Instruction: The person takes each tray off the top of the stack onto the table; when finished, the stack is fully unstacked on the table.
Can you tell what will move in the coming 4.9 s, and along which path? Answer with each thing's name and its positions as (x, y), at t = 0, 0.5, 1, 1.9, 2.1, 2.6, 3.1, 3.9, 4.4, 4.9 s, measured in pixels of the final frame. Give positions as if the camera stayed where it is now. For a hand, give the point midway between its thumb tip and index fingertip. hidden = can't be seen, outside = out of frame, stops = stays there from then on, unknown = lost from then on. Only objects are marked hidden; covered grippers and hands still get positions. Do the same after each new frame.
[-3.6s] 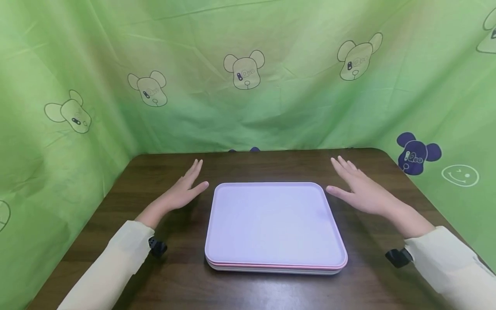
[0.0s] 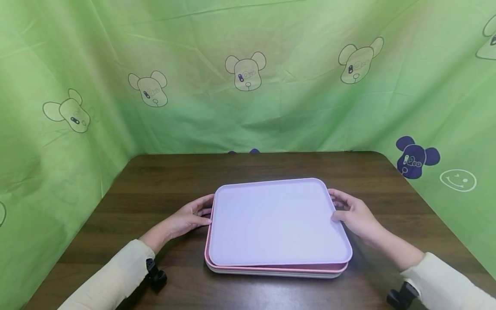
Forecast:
lavender plastic tray: (276, 221) (278, 217) (277, 216) (277, 209) (277, 204) (275, 187) (274, 170) (273, 162) (274, 162) (271, 165)
right hand: (342, 204) (344, 199) (342, 198) (340, 196) (340, 193) (338, 178) (335, 163) (329, 155) (329, 155) (325, 157)

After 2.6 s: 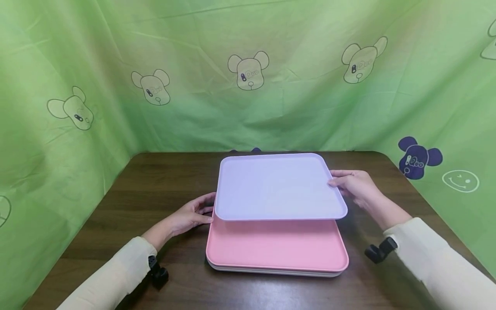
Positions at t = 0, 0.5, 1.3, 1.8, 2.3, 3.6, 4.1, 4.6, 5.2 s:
lavender plastic tray: (277, 186) (277, 169) (276, 161) (277, 161) (273, 164) (268, 169) stops
right hand: (340, 178) (337, 163) (331, 154) (331, 154) (327, 157) (323, 169) (320, 170) (320, 169) (326, 170)

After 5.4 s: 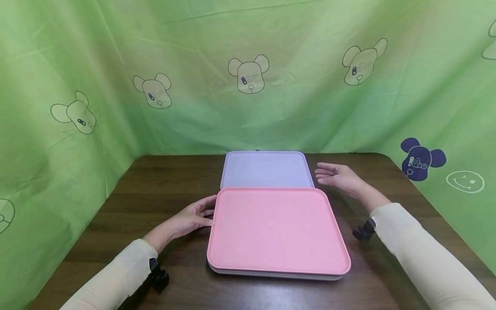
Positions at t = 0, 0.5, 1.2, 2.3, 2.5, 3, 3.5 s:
right hand: (331, 172) (342, 180) (346, 205) (343, 219) (343, 219) (346, 212) (350, 210)

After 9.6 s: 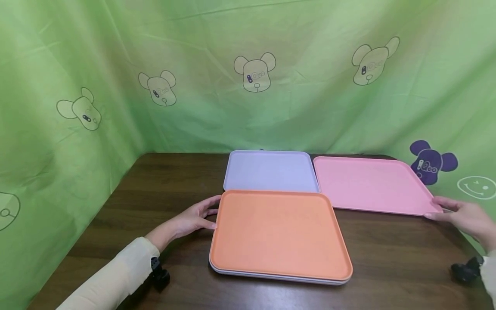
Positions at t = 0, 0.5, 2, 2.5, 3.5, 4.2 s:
pink plastic tray: (370, 183) (366, 179) (363, 176) stops

